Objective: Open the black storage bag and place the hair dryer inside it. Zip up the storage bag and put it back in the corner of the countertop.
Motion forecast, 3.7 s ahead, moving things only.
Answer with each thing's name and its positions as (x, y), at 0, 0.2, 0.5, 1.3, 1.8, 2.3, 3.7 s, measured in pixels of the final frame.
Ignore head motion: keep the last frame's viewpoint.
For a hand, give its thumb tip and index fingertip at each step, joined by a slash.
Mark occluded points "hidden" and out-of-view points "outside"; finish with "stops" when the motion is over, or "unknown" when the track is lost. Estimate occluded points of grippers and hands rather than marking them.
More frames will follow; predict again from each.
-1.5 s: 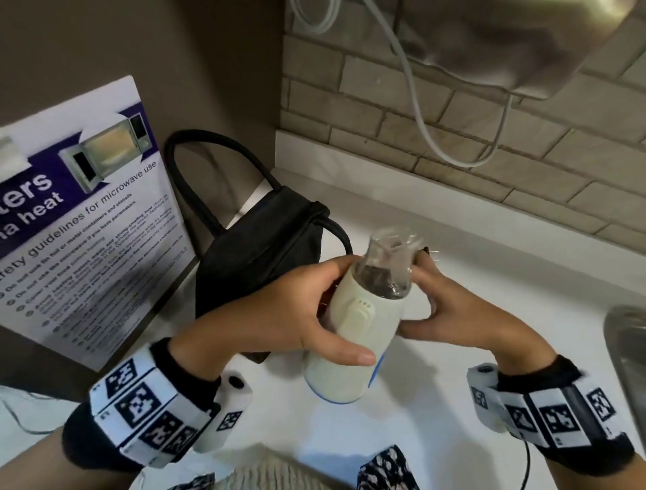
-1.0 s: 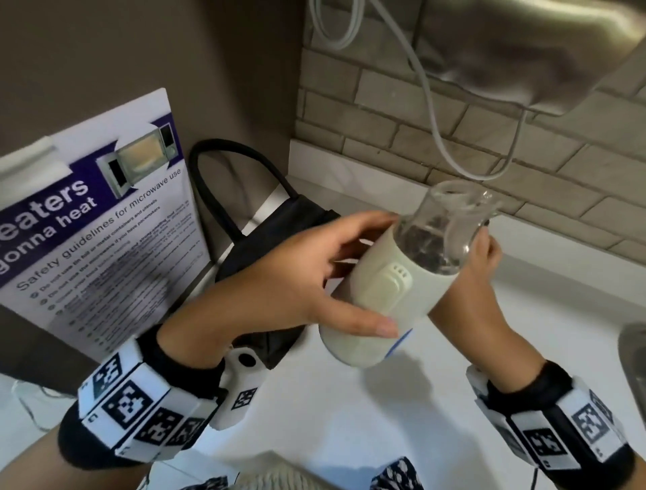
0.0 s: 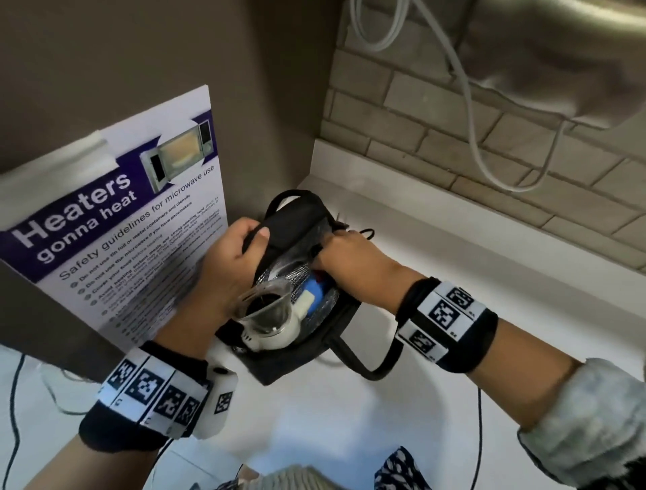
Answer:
black storage bag: (295, 293) (297, 295) (295, 293) (287, 286) (279, 291) (278, 298) (315, 273)
left hand: (266, 230)/(269, 237) (277, 233)/(282, 241) (273, 231)/(278, 240) (259, 252)/(280, 231) (241, 311)/(224, 339) (247, 332)/(245, 345) (275, 314)/(254, 313)
right hand: (330, 272)/(321, 273) (316, 275)/(310, 277) (314, 284)/(302, 282) (322, 246)/(323, 253) (310, 252)/(312, 262) (305, 263)/(305, 275) (286, 291)/(282, 297)

